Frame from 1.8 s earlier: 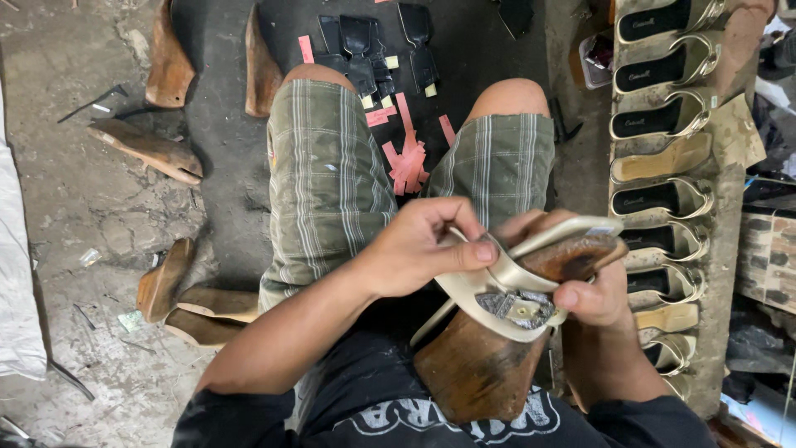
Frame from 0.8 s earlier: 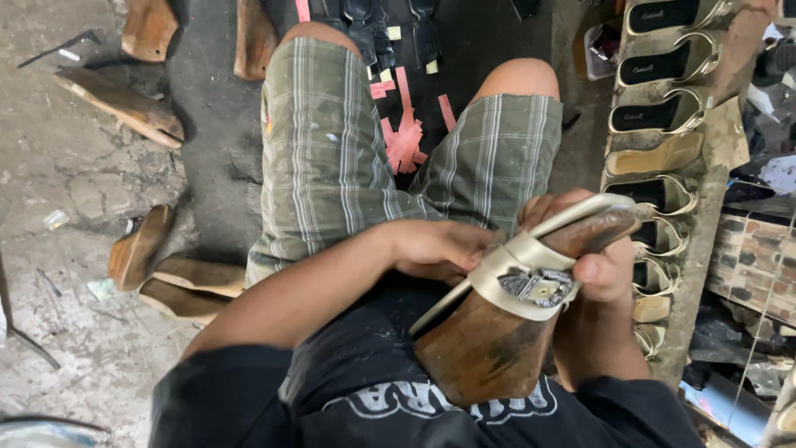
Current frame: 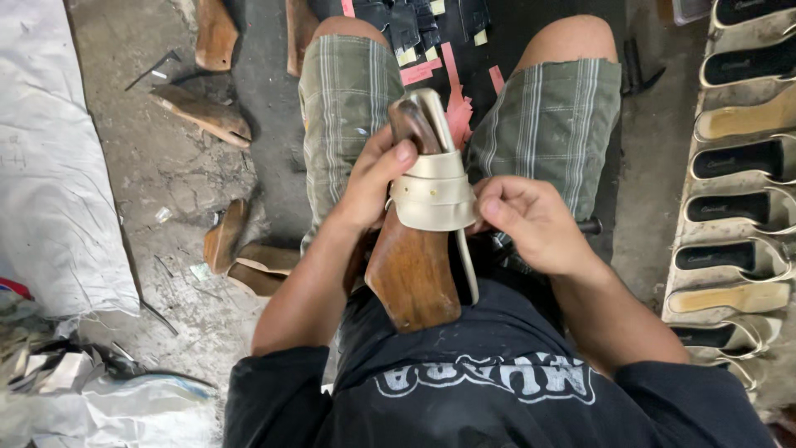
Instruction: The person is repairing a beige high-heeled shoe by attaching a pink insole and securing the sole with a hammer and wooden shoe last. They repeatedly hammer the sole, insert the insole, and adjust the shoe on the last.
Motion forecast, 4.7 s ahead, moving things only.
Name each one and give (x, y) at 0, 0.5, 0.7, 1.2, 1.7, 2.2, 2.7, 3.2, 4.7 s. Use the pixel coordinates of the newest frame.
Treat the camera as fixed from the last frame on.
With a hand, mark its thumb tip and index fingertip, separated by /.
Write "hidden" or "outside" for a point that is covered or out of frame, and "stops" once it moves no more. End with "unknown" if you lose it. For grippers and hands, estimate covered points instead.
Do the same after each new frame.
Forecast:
wooden shoe last: (413, 239) (423, 253) (431, 217) (449, 241) (501, 115) hidden hidden hidden hidden
beige buckled sandal: (442, 199) (445, 244) (470, 236) (481, 200) (564, 118) (474, 81) (479, 71) (479, 68) (479, 75)
wooden-handled cobbler's hammer: (582, 228) (582, 228) (582, 228) (558, 228) (542, 227) (530, 227) (571, 134) (604, 134) (662, 115)
left hand: (406, 148)/(431, 130) (412, 238)/(456, 186) (438, 223)/(478, 154) (454, 177)/(451, 127) (434, 139)/(438, 61) (427, 71)/(392, 29) (432, 42)/(411, 26) (430, 42)/(411, 27) (424, 63)/(399, 42)
right hand: (483, 204)/(480, 217) (474, 258)/(471, 242) (476, 274)/(447, 222) (530, 188)/(506, 140) (613, 123)/(585, 95) (530, 262)/(550, 236) (554, 178)/(538, 174) (561, 161)/(545, 139) (583, 145)/(561, 156)

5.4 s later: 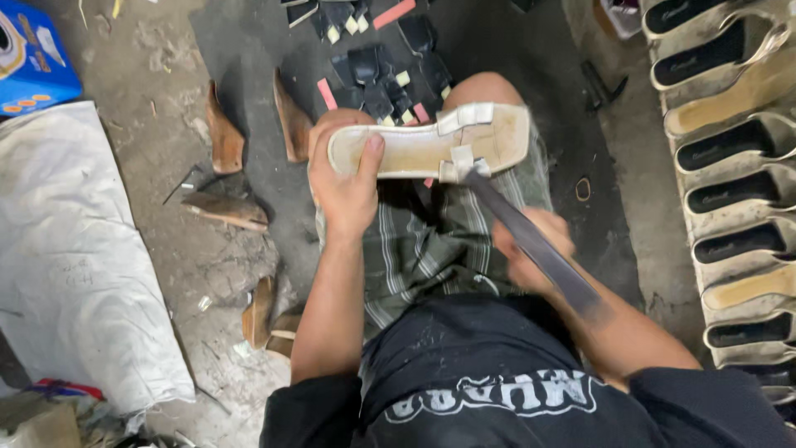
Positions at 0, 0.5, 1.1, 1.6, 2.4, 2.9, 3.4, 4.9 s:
wooden shoe last: hidden hidden hidden hidden (383, 122) (388, 129) (401, 118) (397, 131)
beige buckled sandal: (429, 147) (429, 160) (364, 132) (376, 163) (398, 172) (402, 177) (402, 164) (424, 161)
wooden-handled cobbler's hammer: (529, 239) (527, 151) (519, 259) (504, 249) (504, 249) (504, 249) (504, 249) (549, 257)
pink label strip: hidden hidden hidden hidden hidden hidden (547, 159) (426, 162)
left hand: (377, 143)/(359, 135) (375, 147)/(356, 137) (291, 155)/(290, 141) (294, 161)/(296, 144) (336, 160)/(321, 155) (342, 170)/(323, 161) (343, 158)/(324, 148) (381, 160)/(343, 142)
right hand: (504, 222)/(496, 223) (541, 177)/(527, 207) (539, 300)/(541, 272) (577, 199)/(568, 211) (490, 170)/(496, 171) (488, 170)/(494, 166) (553, 172)/(559, 163) (536, 269)/(544, 234)

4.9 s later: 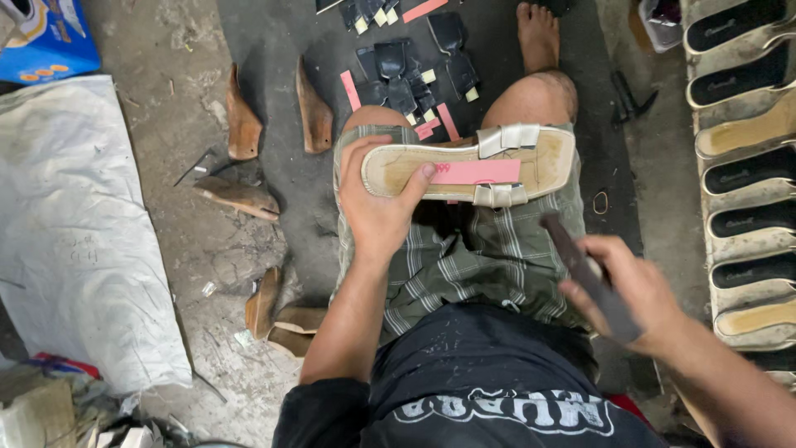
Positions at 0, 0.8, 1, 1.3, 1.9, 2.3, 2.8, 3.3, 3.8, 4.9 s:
wooden shoe last: (458, 143) (460, 143) (463, 146) (456, 134) (445, 152) (445, 152) (445, 152) (410, 164) (476, 227) (511, 209)
beige buckled sandal: (469, 169) (466, 171) (466, 174) (462, 162) (474, 174) (474, 174) (474, 174) (470, 185) (441, 202) outside
wooden-handled cobbler's hammer: (587, 276) (548, 210) (649, 298) (540, 214) (561, 225) (557, 227) (562, 232) (545, 276) (526, 293) (526, 293)
pink label strip: (473, 172) (469, 173) (474, 177) (465, 164) (470, 179) (470, 179) (470, 179) (408, 196) hidden hidden
left hand: (428, 167)/(390, 145) (429, 171)/(392, 149) (426, 173)/(390, 151) (415, 170)/(379, 143) (229, 151)/(248, 160) (399, 165)/(397, 155) (370, 167)/(357, 146) (511, 220)/(548, 128) (348, 190)/(428, 118) (454, 185)/(438, 132)
right hand: (570, 286)/(581, 252) (531, 219)/(537, 206) (565, 210)/(571, 211) (522, 222)/(529, 206) (536, 225)/(538, 222) (532, 225)/(535, 222) (537, 228)/(541, 217) (543, 300)/(551, 271) (501, 277)/(523, 212) (674, 108)/(648, 81)

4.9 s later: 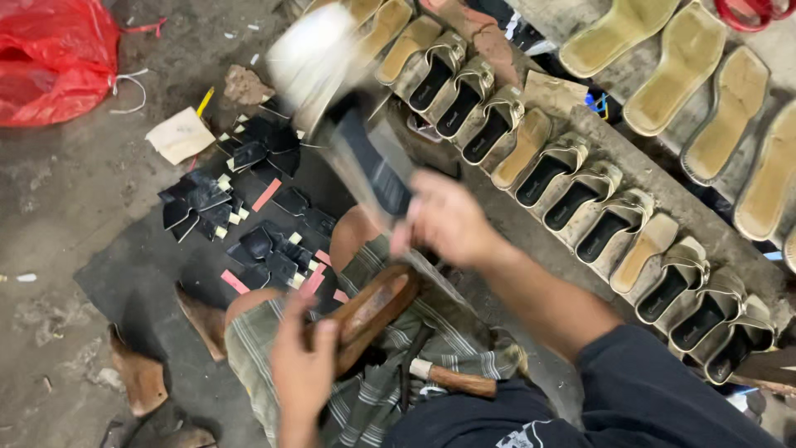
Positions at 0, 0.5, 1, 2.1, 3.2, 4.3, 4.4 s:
wooden shoe last: (371, 314) (380, 308) (377, 304) (323, 352) (353, 361) (334, 324) (334, 324)
beige buckled sandal: (354, 131) outside (548, 6) hidden hidden hidden hidden
tan insole with cream edge: (618, 31) (618, 31) (619, 34) (269, 343) (300, 289) (303, 268) (301, 264)
cream buckle strap with black lining: (305, 212) (305, 212) (305, 212) (305, 212) (305, 212) (324, 222) (337, 221)
left hand: (317, 320)/(295, 285) (339, 311)/(348, 298) (342, 296)/(325, 273) (269, 360)/(313, 310) (338, 330)/(326, 303) (321, 305)/(314, 295) (320, 304)/(315, 293)
right hand: (418, 203)/(398, 194) (531, 8)/(519, 4) (560, 100)/(543, 96) (370, 354)/(353, 322) (438, 367)/(419, 349) (382, 255)/(379, 243) (402, 262)/(399, 254)

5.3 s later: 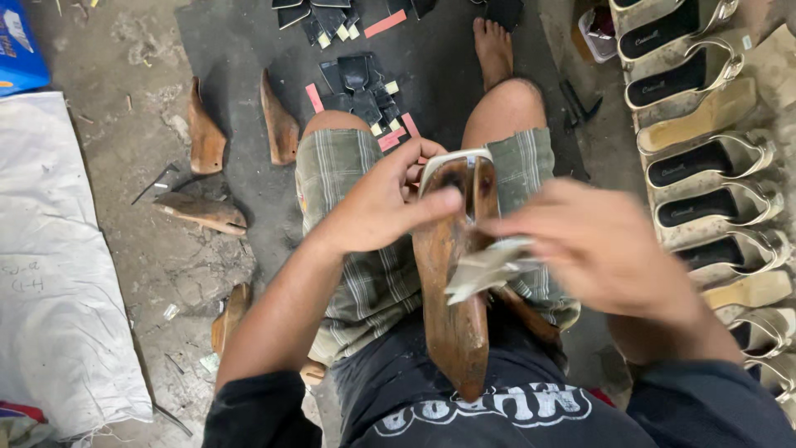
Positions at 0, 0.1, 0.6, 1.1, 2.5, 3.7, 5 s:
wooden shoe last: (453, 274) (456, 288) (447, 280) (452, 279) (471, 280) (496, 314) (495, 320)
tan insole with cream edge: (450, 157) (458, 159) (442, 165) (449, 164) (461, 179) (495, 231) (466, 281)
cream buckle strap with black lining: (498, 264) (438, 276) (438, 234) (454, 198) (575, 152) (371, 222) (410, 253)
left hand: (450, 193)/(455, 162) (432, 177)/(454, 166) (431, 252)/(446, 173) (437, 257)/(448, 165) (448, 266)/(455, 181) (454, 236)/(448, 246) (456, 257)/(468, 272)
right hand: (523, 235)/(498, 210) (466, 229)/(446, 195) (522, 206)/(511, 186) (516, 219)/(508, 222) (498, 231)/(495, 218) (533, 263)/(513, 220) (545, 239)/(517, 215)

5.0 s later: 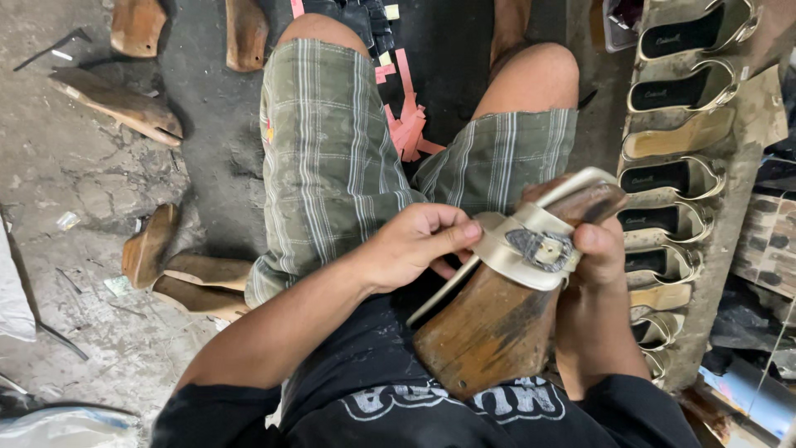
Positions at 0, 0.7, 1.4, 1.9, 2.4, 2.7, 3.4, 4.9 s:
wooden shoe last: (504, 305) (449, 263) (418, 274) (424, 261) (435, 263) (459, 109) hidden (453, 100)
wooden-handled cobbler's hammer: (505, 281) (505, 281) (505, 281) (505, 281) (505, 281) (505, 281) (653, 278) (581, 231)
tan insole with cream edge: (479, 259) (480, 123) (436, 237) (448, 220) (467, 225) (513, 132) (451, 125) (453, 133)
cream buckle strap with black lining: (525, 249) (460, 221) (421, 280) (421, 211) (441, 203) (529, 101) (494, 135) (502, 112)
left hand: (472, 230)/(476, 247) (433, 174)/(454, 143) (391, 266)/(434, 200) (422, 196)/(418, 147) (465, 203)/(446, 140) (400, 163)/(393, 105) (394, 109)/(368, 66) (396, 103)/(368, 80)
right hand: (585, 235)/(548, 199) (531, 216)/(497, 173) (461, 273)/(442, 250) (498, 239)/(462, 191) (489, 207)/(488, 172) (562, 192)/(547, 160) (633, 322)/(597, 266) (551, 245)/(529, 230)

